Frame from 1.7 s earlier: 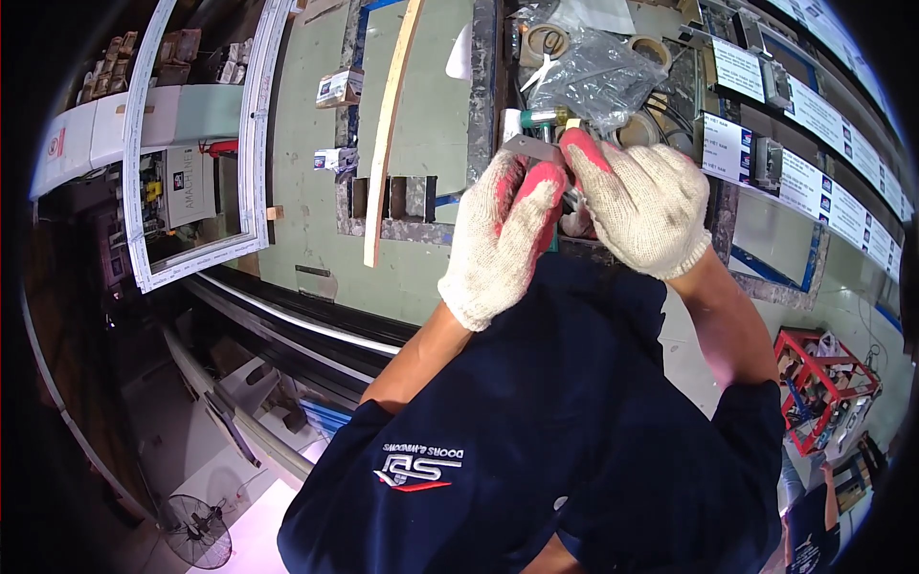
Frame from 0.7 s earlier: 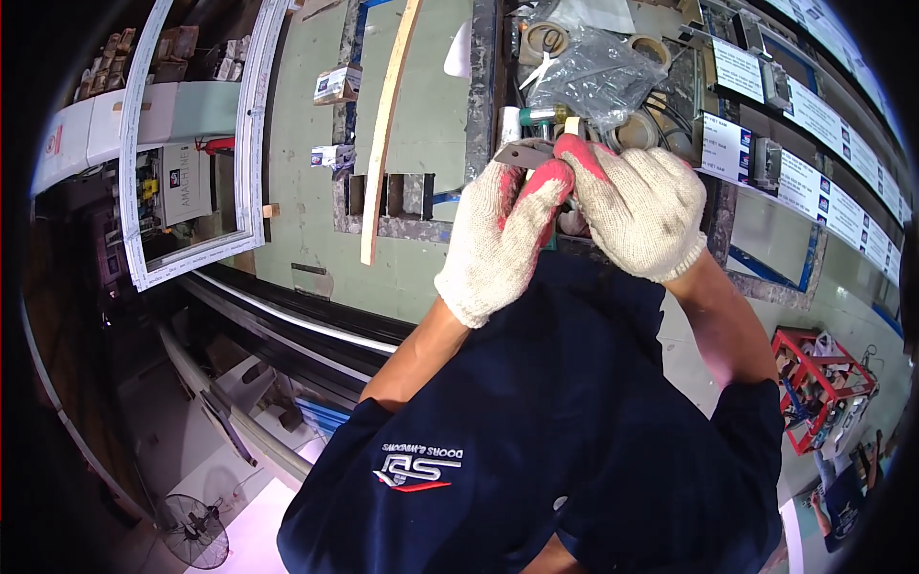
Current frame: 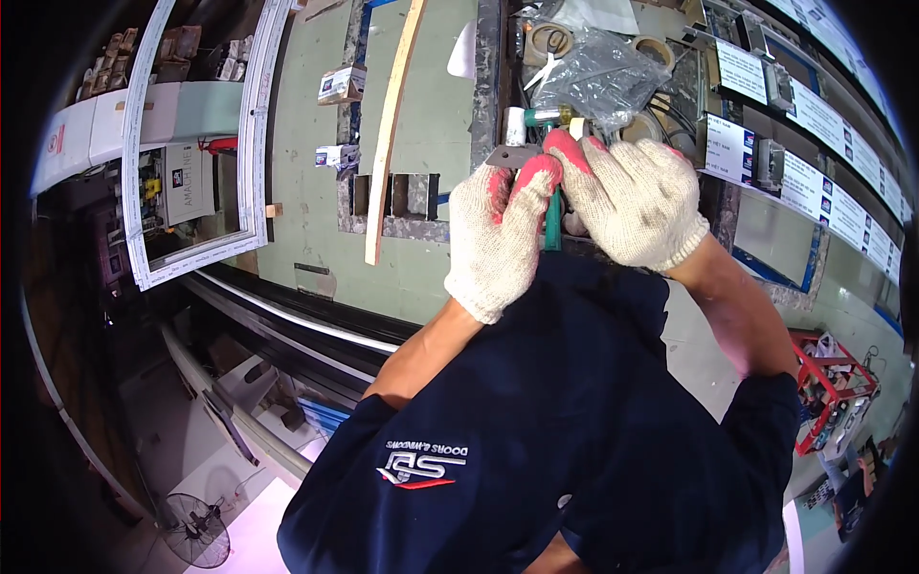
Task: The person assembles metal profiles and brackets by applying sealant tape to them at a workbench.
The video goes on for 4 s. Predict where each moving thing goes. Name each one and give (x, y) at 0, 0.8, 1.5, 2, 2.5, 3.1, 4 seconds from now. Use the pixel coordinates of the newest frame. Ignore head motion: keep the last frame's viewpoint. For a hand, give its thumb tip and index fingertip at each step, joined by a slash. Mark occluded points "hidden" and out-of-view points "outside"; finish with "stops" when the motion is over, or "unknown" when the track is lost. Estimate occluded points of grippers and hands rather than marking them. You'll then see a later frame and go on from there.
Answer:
utility knife with snap-off blade: (528, 156) (540, 134) (521, 132) (525, 146) hidden hidden (637, 303)
left hand: (552, 167)/(550, 179) (554, 171)/(541, 146) (537, 164)/(536, 156) (544, 167)/(544, 143) (544, 175)/(555, 183) (581, 220)/(583, 226) (632, 282)/(631, 270)
right hand: (584, 197)/(565, 153) (590, 164)/(565, 118) (568, 173)/(547, 128) (575, 188)/(555, 136) (605, 151)/(594, 115) (669, 238)/(676, 227) (628, 324)/(617, 324)

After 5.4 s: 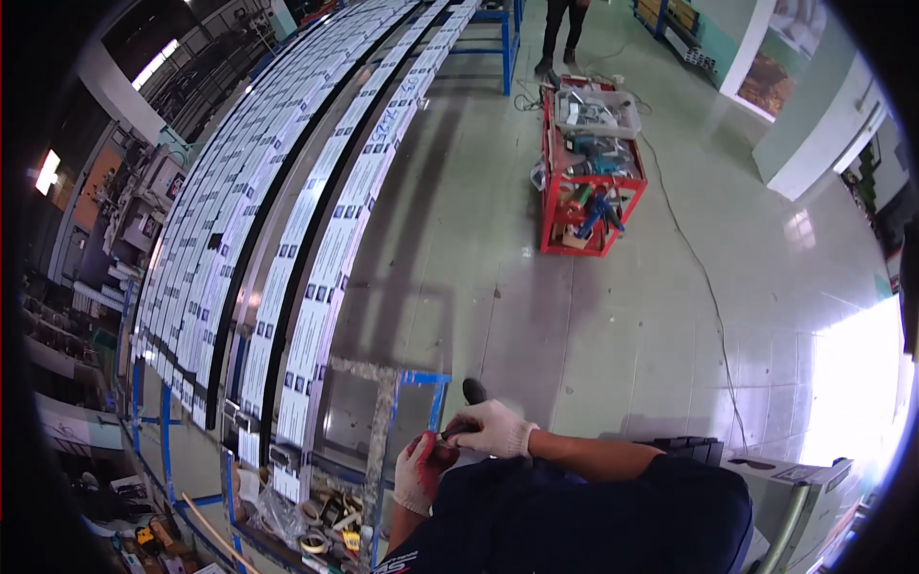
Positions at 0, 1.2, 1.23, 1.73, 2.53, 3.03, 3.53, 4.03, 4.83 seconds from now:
utility knife with snap-off blade: (449, 435) (455, 85) (454, 81) hidden hidden (487, 33) (512, 18) (527, 14) (550, 5)
left hand: (426, 433)/(438, 434) (416, 115)/(399, 114) (412, 115)/(393, 114) (400, 106)/(395, 115) (424, 55)/(420, 58) (441, 38)/(436, 42) (466, 10)/(464, 12) (500, 5)/(489, 6) (503, 1)/(492, 2)
right hand: (454, 440)/(450, 427) (454, 79)/(452, 85) (451, 74)/(450, 81) (441, 61)/(447, 69) (454, 44)/(463, 53) (481, 31)/(487, 38) (507, 17)/(513, 22) (522, 14)/(527, 18) (546, 6)/(548, 8)

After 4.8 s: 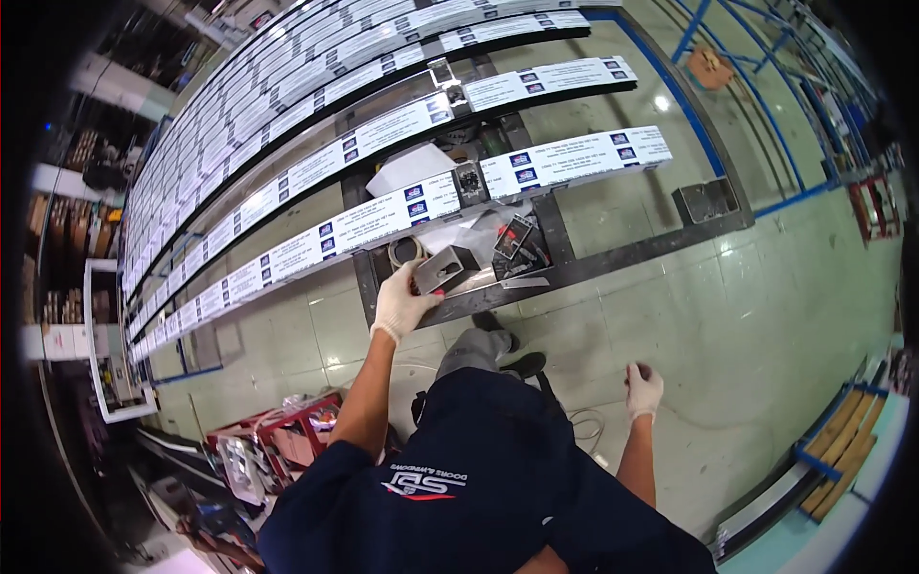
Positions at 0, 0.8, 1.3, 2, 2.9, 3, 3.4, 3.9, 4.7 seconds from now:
utility knife with snap-off blade: (642, 372) (584, 103) hidden hidden hidden hidden hidden hidden hidden
short black hollow aluminium profile piece: (444, 268) (421, 210) (486, 282) (473, 194) (462, 185) (442, 194) (461, 180) (484, 137) (482, 108)
left hand: (440, 298)/(423, 265) (414, 240)/(388, 222) (493, 307)/(466, 312) (499, 209)/(439, 193) (419, 178)/(434, 167) (408, 193)/(426, 180) (423, 161)/(435, 157) (433, 143)/(441, 141) (447, 126)/(451, 129)
right hand: (632, 363)/(630, 366) (570, 121)/(577, 97) (528, 105)/(505, 73) (545, 107)/(531, 90) (484, 178)/(455, 156) (471, 211)/(414, 159) (471, 204)/(451, 146) (479, 157)/(483, 107) (472, 133)/(486, 86)

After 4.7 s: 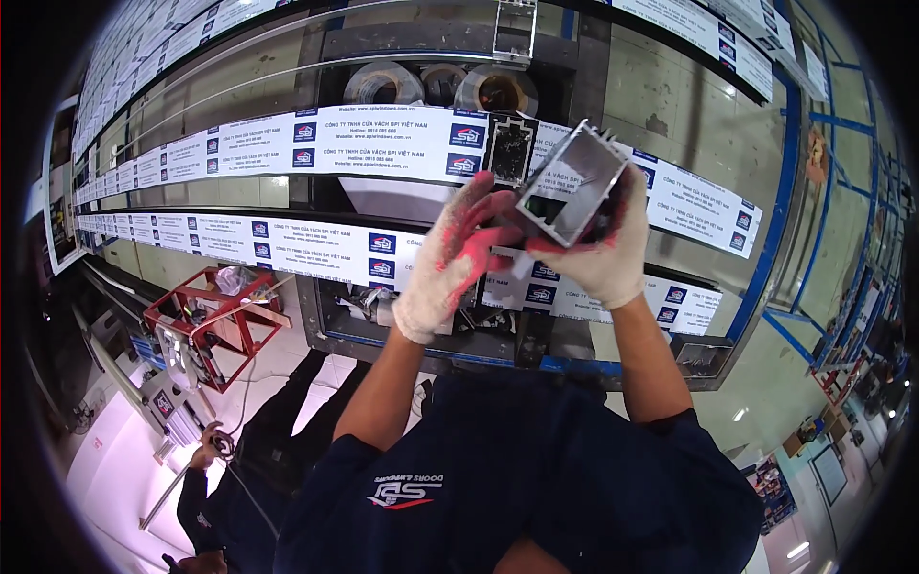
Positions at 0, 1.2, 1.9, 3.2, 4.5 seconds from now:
utility knife with snap-off blade: hidden (546, 220) (567, 190) hidden hidden
short black hollow aluminium profile piece: (572, 187) (520, 148) (526, 164) (521, 159) (518, 156)
left hand: (492, 244)/(499, 193) (518, 221)/(500, 88) (508, 214)/(513, 96) (495, 194)/(506, 98) (498, 180)/(507, 87)
right hand: (527, 254)/(605, 150) (494, 218)/(547, 170) (512, 242)/(565, 103) (520, 202)/(542, 105) (521, 187)/(555, 93)

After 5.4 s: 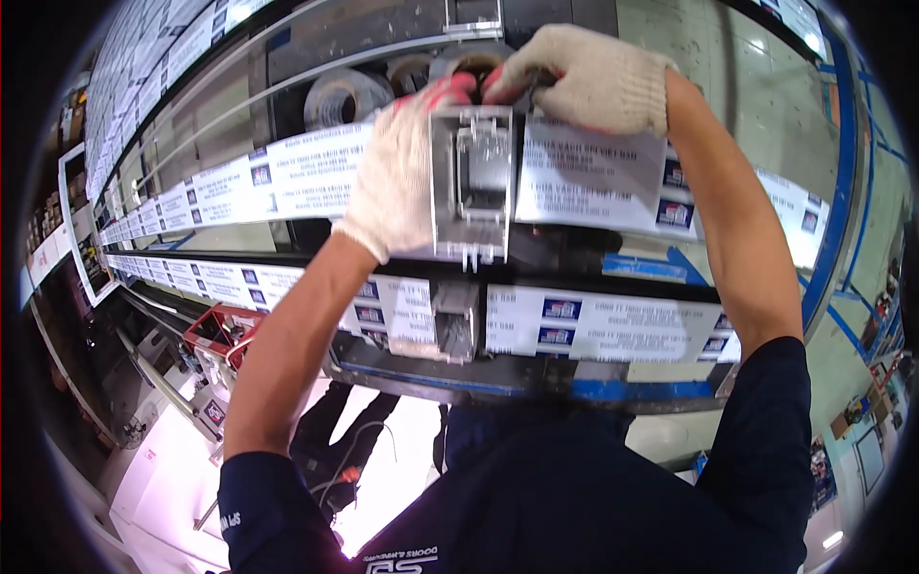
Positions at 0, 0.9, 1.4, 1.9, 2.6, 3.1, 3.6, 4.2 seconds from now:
utility knife with snap-off blade: (531, 86) (516, 118) (538, 71) (561, 101) (545, 90) (558, 77) (551, 73) (545, 72)
short black hollow aluminium profile piece: (474, 181) (474, 211) (472, 207) (475, 210) (501, 190) (511, 164) (523, 165) (522, 164)
left hand: (485, 211)/(464, 92) (454, 178)/(462, 139) (460, 176)/(463, 131) (459, 207)/(460, 126) (471, 209)/(459, 84) (492, 211)/(462, 85) (479, 197)/(469, 87) (484, 204)/(468, 76)
right hand: (553, 99)/(501, 95) (506, 127)/(507, 109) (525, 87)/(500, 86) (551, 129)/(507, 104) (548, 130)/(501, 103) (545, 137)/(497, 87) (541, 135)/(494, 88) (557, 150)/(491, 90)

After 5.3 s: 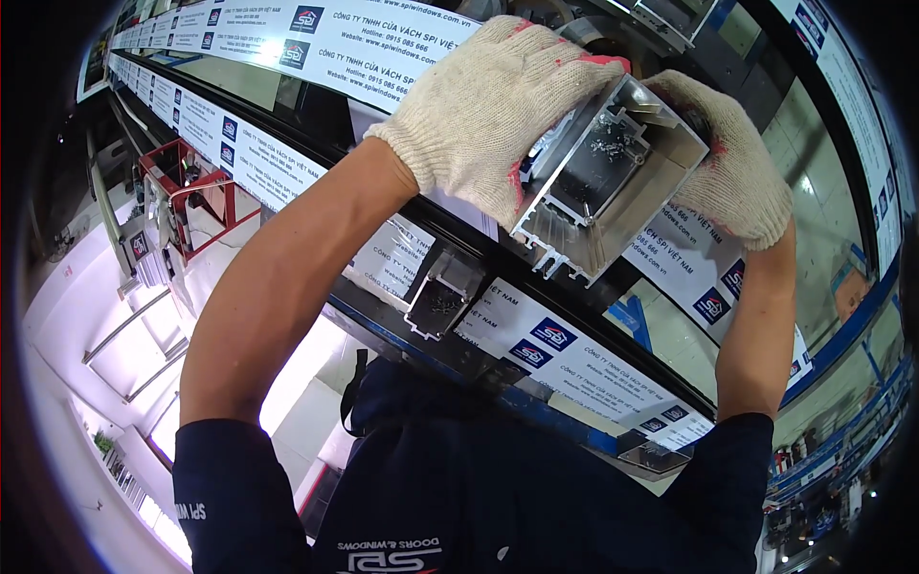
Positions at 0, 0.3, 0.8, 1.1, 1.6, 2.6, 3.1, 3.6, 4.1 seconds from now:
utility knife with snap-off blade: (695, 125) (695, 126) (696, 128) (697, 129) (698, 131) (677, 128) (678, 111) (664, 94) (670, 98)
short black hollow aluminium profile piece: (607, 178) (609, 178) (606, 170) (587, 149) (601, 151) (593, 192) (584, 200) (601, 197) (606, 198)
left hand: (536, 185)/(621, 67) (539, 186)/(621, 70) (550, 193)/(613, 58) (529, 137)/(565, 53) (536, 151)/(581, 49) (548, 191)/(603, 68) (509, 180)/(610, 73) (569, 168)/(625, 74) (552, 191)/(632, 61)
right hand: (633, 193)/(627, 88) (633, 199)/(627, 88) (637, 181)/(629, 84) (634, 177)/(619, 94) (634, 175)/(631, 101) (634, 185)/(627, 101) (639, 118)/(628, 116) (629, 99)/(627, 95) (629, 107)/(652, 81)

